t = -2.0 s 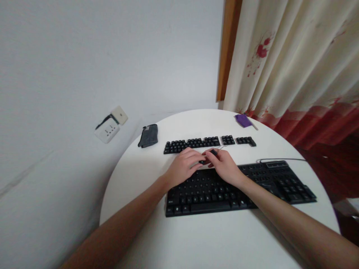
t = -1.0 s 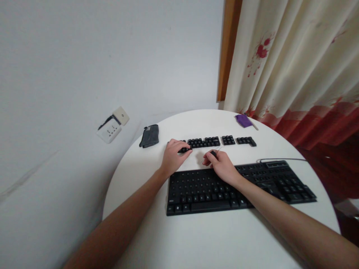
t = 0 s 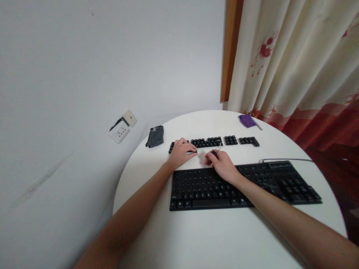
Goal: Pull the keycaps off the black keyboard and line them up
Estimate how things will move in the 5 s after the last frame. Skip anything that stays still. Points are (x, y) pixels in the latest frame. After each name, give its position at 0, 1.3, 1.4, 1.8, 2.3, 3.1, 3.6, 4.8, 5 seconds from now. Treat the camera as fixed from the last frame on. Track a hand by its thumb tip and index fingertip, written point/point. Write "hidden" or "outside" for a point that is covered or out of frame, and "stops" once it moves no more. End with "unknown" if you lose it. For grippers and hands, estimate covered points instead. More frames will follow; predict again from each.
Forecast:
wire keycap puller with black handle: (214, 153) (214, 154) (214, 154) (215, 153) (217, 164) (214, 170) (218, 149) stops
black keycap: hidden hidden hidden hidden hidden (213, 183) (207, 160) (209, 161) (207, 156)
left hand: (198, 154)/(197, 152) (195, 152)/(195, 141) (195, 152)/(195, 141) (193, 148)/(193, 140) (206, 167)/(207, 170) (207, 167)/(208, 170) (207, 156)/(209, 153) (210, 163)/(213, 161) (207, 158)/(209, 154)
right hand: (208, 153)/(206, 159) (207, 154)/(205, 160) (207, 154)/(205, 160) (207, 153)/(205, 160) (214, 171)/(213, 176) (211, 177)/(217, 184) (210, 150)/(213, 158) (211, 151)/(208, 156) (212, 150)/(209, 155)

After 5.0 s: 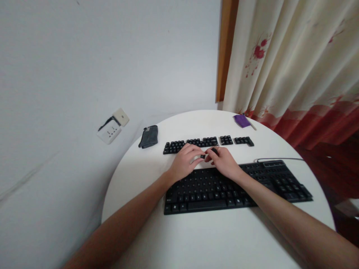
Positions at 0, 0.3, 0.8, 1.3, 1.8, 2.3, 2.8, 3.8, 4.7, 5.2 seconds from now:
black keyboard: (236, 187) (236, 187) (236, 187) (236, 187) (236, 187) (236, 187) (236, 187) (220, 189) (224, 188) (224, 188)
wire keycap puller with black handle: (214, 151) (215, 151) (215, 151) (215, 151) (215, 151) (216, 151) (222, 143) (225, 144) (206, 174) (206, 172)
black keycap: (203, 157) (195, 152) (193, 151) stops
left hand: (203, 158)/(205, 155) (197, 154)/(196, 151) (195, 154)/(194, 151) (194, 152)/(193, 143) (193, 151)/(192, 142) (193, 151)/(191, 141) (185, 146)/(191, 146) (207, 197)/(211, 169) (204, 195)/(201, 189) (208, 195)/(204, 189)
right hand: (208, 151)/(204, 156) (208, 151)/(205, 155) (208, 151)/(205, 155) (208, 150)/(205, 155) (208, 151)/(205, 155) (209, 151)/(206, 155) (214, 143)/(211, 147) (217, 145)/(211, 150) (202, 178)/(203, 185) (203, 176)/(202, 182)

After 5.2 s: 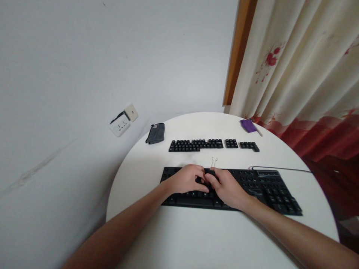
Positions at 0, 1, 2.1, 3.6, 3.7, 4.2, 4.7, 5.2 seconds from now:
wire keycap puller with black handle: (210, 172) (221, 160) (240, 144) (241, 144) (241, 145) (227, 158) (217, 182) (216, 173)
black keycap: hidden (211, 173) (202, 151) stops
left hand: (210, 194)/(207, 188) (211, 176)/(213, 172) (205, 155)/(204, 152) (201, 151)/(202, 139) (201, 151)/(202, 139) (206, 149)/(210, 148) (209, 174)/(212, 177) (216, 196)/(211, 184)
right hand: (207, 175)/(205, 182) (215, 160)/(214, 169) (234, 142)/(229, 150) (235, 142)/(230, 151) (234, 143)/(230, 152) (221, 160)/(222, 168) (214, 188)/(223, 195) (211, 177)/(212, 184)

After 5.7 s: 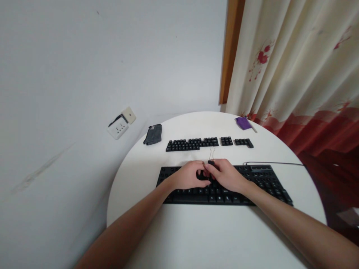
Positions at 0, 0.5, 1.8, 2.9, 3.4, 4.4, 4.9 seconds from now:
wire keycap puller with black handle: (211, 163) (219, 153) (237, 139) (237, 139) (230, 142) (215, 171) (216, 161)
black keycap: hidden (209, 165) (204, 149) (201, 148) stops
left hand: (209, 183)/(210, 178) (209, 168)/(212, 162) (207, 153)/(207, 150) (202, 150)/(201, 140) (203, 145)/(202, 137) (211, 168)/(213, 172) (210, 163)/(214, 164)
right hand: (206, 164)/(208, 174) (212, 153)/(212, 162) (229, 136)/(226, 148) (229, 136)/(226, 149) (222, 143)/(222, 153) (211, 176)/(217, 182) (210, 164)/(214, 175)

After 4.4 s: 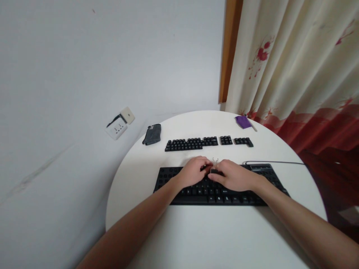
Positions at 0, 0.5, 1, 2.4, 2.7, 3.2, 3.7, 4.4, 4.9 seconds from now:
wire keycap puller with black handle: (214, 171) (215, 161) (221, 149) (239, 136) (238, 137) (237, 138) (233, 139) (221, 173) (219, 170)
black keycap: hidden (212, 179) (210, 161) (207, 150) (205, 148) (204, 147) (204, 147) hidden hidden
left hand: (210, 168)/(212, 172) (209, 163)/(213, 164) (212, 164)/(212, 157) (209, 152)/(209, 150) (206, 150)/(206, 148) (205, 149)/(205, 140) (203, 149)/(204, 140) (205, 145)/(209, 143) (205, 145)/(209, 143)
right hand: (210, 176)/(216, 182) (209, 164)/(213, 175) (214, 150)/(214, 157) (231, 135)/(227, 144) (229, 136)/(226, 144) (229, 136)/(226, 145) (226, 137)/(223, 146) (218, 180)/(227, 186) (216, 176)/(222, 184)

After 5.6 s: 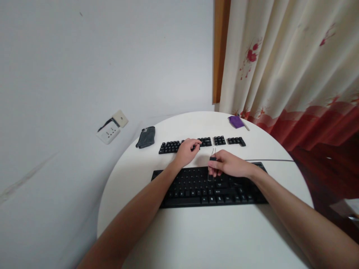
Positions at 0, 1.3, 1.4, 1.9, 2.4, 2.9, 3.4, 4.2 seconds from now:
wire keycap puller with black handle: (213, 159) (220, 146) (221, 144) (229, 137) (230, 138) (229, 138) (229, 138) (232, 138)
black keycap: (210, 178) (212, 156) (209, 150) (203, 147) stops
left hand: (198, 146)/(202, 144) (214, 160)/(214, 156) (211, 152)/(210, 149) (206, 149)/(206, 146) (204, 152)/(205, 141) (202, 150)/(202, 134) (202, 150)/(203, 134) (228, 190)/(232, 188)
right hand: (206, 165)/(211, 173) (214, 146)/(214, 154) (215, 144)/(214, 153) (223, 136)/(221, 144) (223, 136)/(220, 145) (222, 137)/(220, 146) (222, 137)/(220, 145) (225, 136)/(224, 143)

